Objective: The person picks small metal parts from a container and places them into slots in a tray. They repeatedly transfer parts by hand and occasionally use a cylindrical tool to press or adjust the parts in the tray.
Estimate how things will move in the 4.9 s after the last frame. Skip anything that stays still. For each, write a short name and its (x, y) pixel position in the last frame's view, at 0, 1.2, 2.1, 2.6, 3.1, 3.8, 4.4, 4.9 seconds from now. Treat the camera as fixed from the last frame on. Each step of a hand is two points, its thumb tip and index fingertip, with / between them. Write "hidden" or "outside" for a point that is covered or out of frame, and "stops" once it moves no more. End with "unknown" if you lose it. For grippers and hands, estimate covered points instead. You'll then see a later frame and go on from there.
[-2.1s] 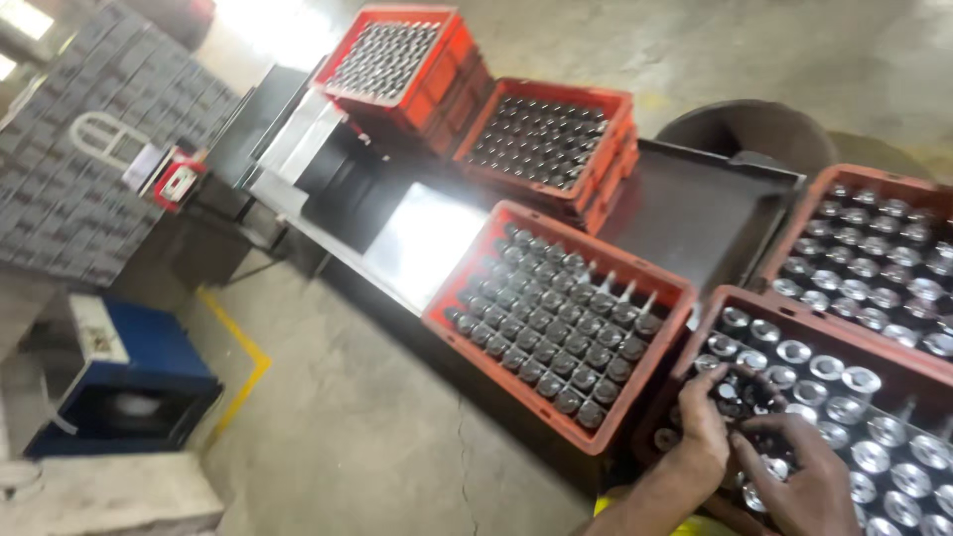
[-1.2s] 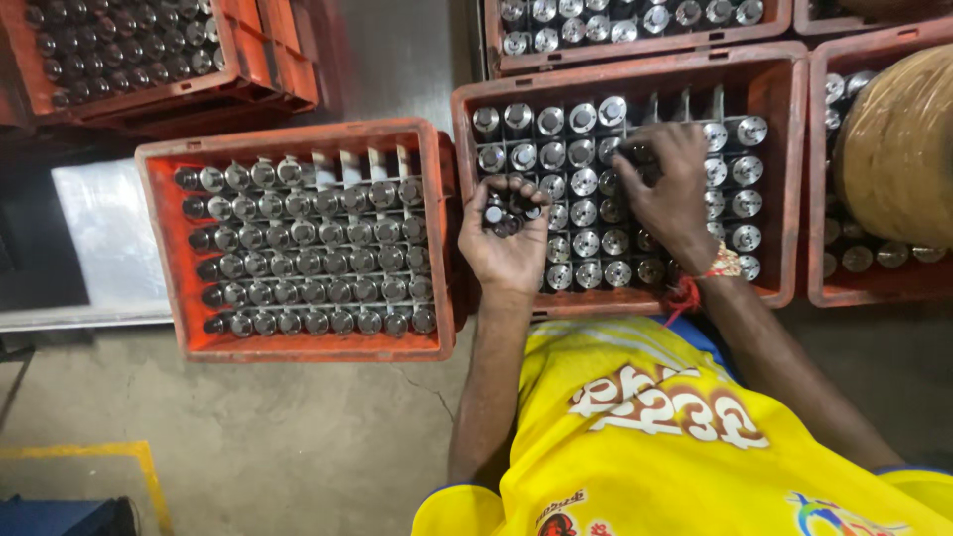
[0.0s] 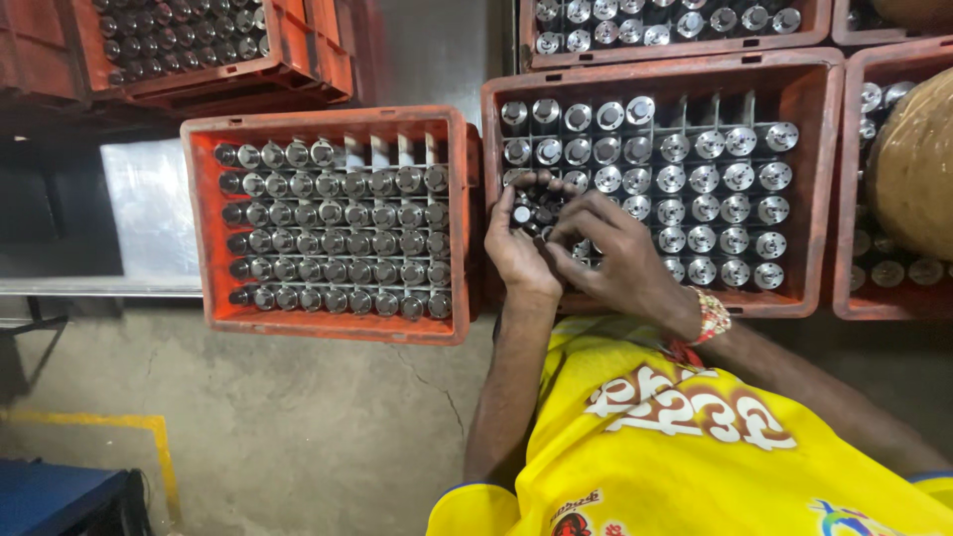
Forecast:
handful of small dark metal caps: (538, 210) (538, 214) (556, 207) (554, 202) (555, 189) (577, 192) (571, 208) (565, 207)
left hand: (508, 192)/(530, 184) (511, 193)/(526, 187) (528, 190)/(553, 172) (527, 188)/(549, 173) (527, 169)/(545, 162) (552, 172)/(574, 163) (544, 188)/(567, 182) (537, 187)/(556, 184)
right hand: (554, 253)/(559, 233) (694, 164)/(701, 155) (606, 204)/(608, 186) (686, 159)/(693, 148) (624, 166)/(634, 148) (579, 226)/(580, 210) (595, 252)/(599, 235) (749, 153)/(762, 144)

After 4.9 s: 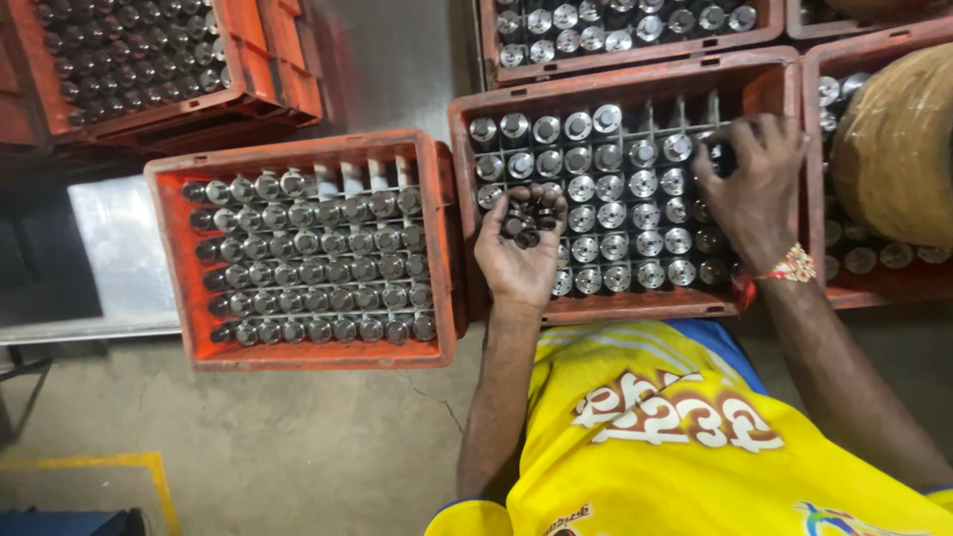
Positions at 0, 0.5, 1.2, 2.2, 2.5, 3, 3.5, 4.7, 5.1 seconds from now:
handful of small dark metal caps: (529, 219) (526, 220) (532, 215) (535, 227) (540, 223) (531, 225) (545, 227) (560, 226) (557, 227)
left hand: (500, 201)/(518, 196) (496, 202)/(518, 182) (511, 195)/(537, 167) (515, 201)/(547, 170) (523, 199)/(553, 174) (512, 203)/(539, 180) (525, 202)/(560, 170) (543, 203)/(581, 181) (545, 204)/(583, 182)
right hand: (706, 154)/(718, 144) (667, 159)/(683, 155) (707, 149)/(720, 138) (567, 224)/(567, 200) (689, 177)/(697, 165) (759, 200)/(764, 185) (587, 228)/(580, 207) (622, 207)/(629, 189) (655, 184)/(663, 176)

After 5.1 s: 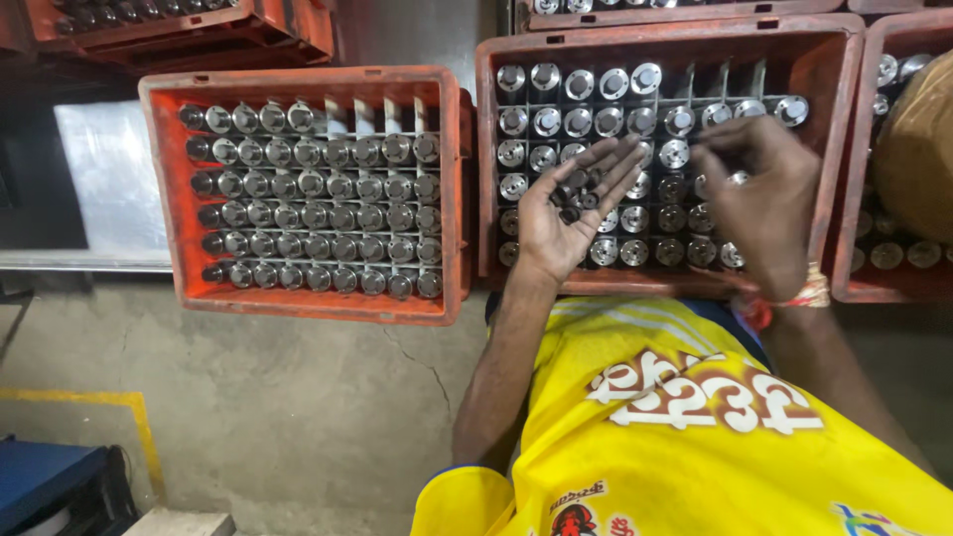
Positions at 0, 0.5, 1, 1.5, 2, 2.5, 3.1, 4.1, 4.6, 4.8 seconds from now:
handful of small dark metal caps: (578, 192) (574, 188) (578, 198) (576, 190) (569, 192) (570, 189) (550, 186) (542, 190) (546, 191) (553, 200)
left hand: (568, 166)/(611, 145) (568, 159)/(609, 142) (573, 162)/(616, 144) (566, 163)/(604, 149) (562, 159)/(608, 135) (565, 159)/(608, 140) (545, 157)/(581, 137) (528, 161)/(553, 151) (529, 161)/(564, 139) (538, 155)/(578, 132)
right hand: (689, 154)/(699, 145) (703, 185)/(712, 164) (625, 182)/(628, 169) (664, 165)/(687, 153) (607, 201)/(615, 178) (664, 158)/(670, 148) (647, 186)/(648, 161) (613, 162)/(622, 150) (609, 165)/(609, 152) (578, 193)/(579, 171)

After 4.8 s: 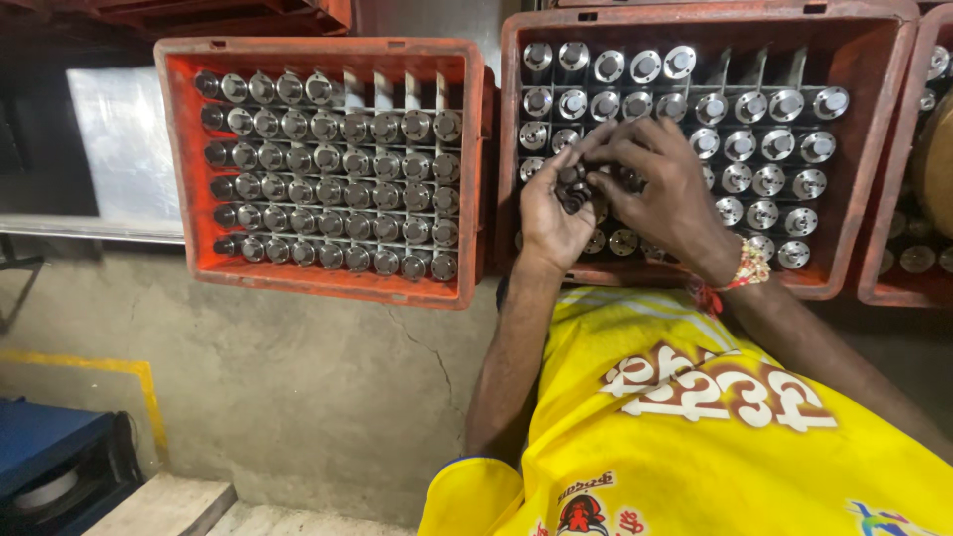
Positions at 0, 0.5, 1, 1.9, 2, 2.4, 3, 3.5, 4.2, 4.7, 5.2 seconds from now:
handful of small dark metal caps: (573, 186) (550, 177) (529, 184) (527, 160) (532, 162) (550, 193) (485, 194) (494, 167) (531, 194) (493, 191) (479, 192)
left hand: (561, 139)/(605, 115) (534, 146)/(566, 128) (506, 163)/(531, 150) (511, 146)/(537, 135) (516, 154)/(542, 144) (533, 177)/(561, 171) (457, 174)/(474, 170) (466, 147)/(483, 142) (504, 173)/(537, 152) (464, 175)/(486, 159) (450, 177)/(468, 163)
right hand: (600, 180)/(603, 157) (633, 140)/(631, 129) (615, 182)/(598, 142) (559, 204)/(570, 184) (564, 211)/(574, 194) (600, 255)/(598, 236) (573, 147)/(584, 128) (591, 183)/(584, 145) (548, 213)/(545, 194) (551, 133)/(546, 120) (573, 167)/(550, 139)

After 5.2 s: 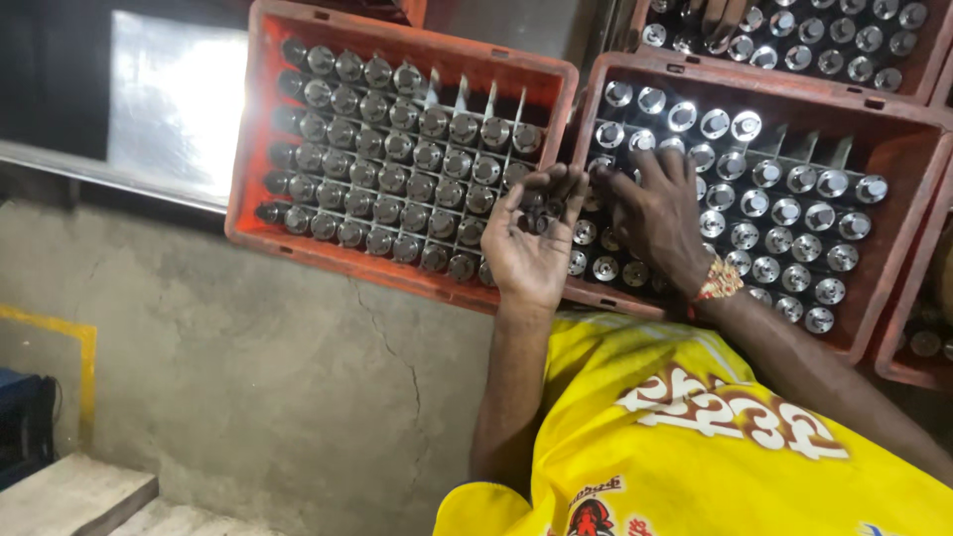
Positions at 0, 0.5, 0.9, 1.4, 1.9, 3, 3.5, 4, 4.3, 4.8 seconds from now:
handful of small dark metal caps: (541, 208) (549, 241) (552, 240) (582, 207) (585, 233) (559, 220) (566, 220) (570, 222) (574, 221) (584, 231)
left hand: (514, 190)/(538, 179) (526, 221)/(559, 199) (530, 221)/(560, 208) (555, 191)/(590, 182) (552, 208)/(584, 207) (531, 205)/(565, 187) (541, 203)/(564, 198) (545, 202)/(566, 203) (549, 199)/(569, 199) (563, 209)/(598, 194)
right hand: (621, 204)/(607, 174) (569, 274)/(563, 249) (565, 275)/(563, 258) (595, 255)/(579, 234) (600, 299)/(588, 280) (578, 243)/(579, 223) (645, 221)/(646, 210) (633, 241)/(629, 213) (632, 257)/(626, 228) (628, 234)/(637, 221)

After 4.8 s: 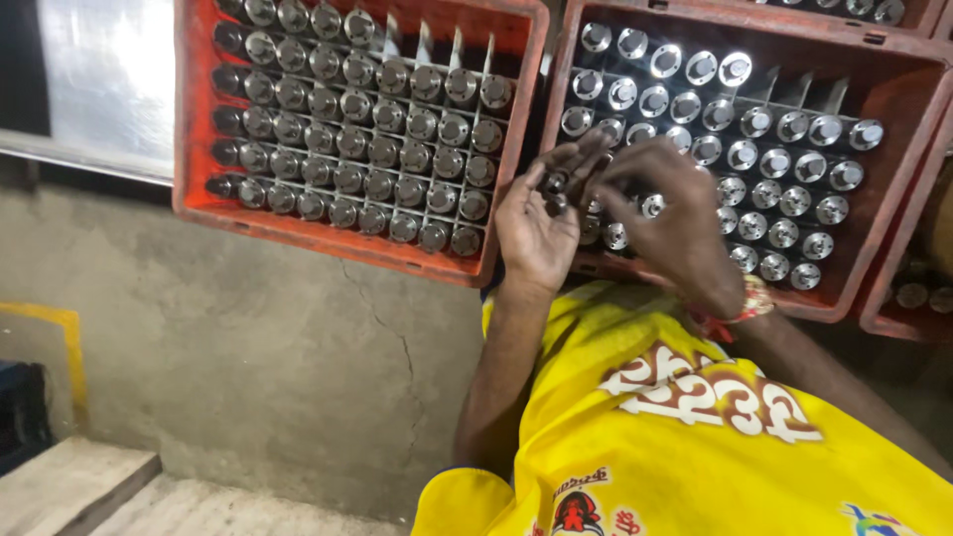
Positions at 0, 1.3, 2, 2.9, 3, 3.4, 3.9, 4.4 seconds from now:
handful of small dark metal caps: (558, 189) (566, 161) (571, 159) (578, 177) (589, 183) (599, 180) (608, 182) (599, 173)
left hand: (535, 166)/(572, 147) (547, 145)/(569, 142) (552, 135)/(570, 135) (557, 164)/(592, 154) (567, 164)/(610, 148) (587, 159)/(628, 144) (584, 161)/(624, 156) (585, 148)/(614, 147)
right hand: (604, 190)/(612, 175) (568, 203)/(563, 185) (647, 190)/(661, 182) (658, 177)/(658, 162) (629, 190)/(632, 167) (609, 202)/(625, 182) (683, 187)/(695, 173) (687, 227)/(690, 199)

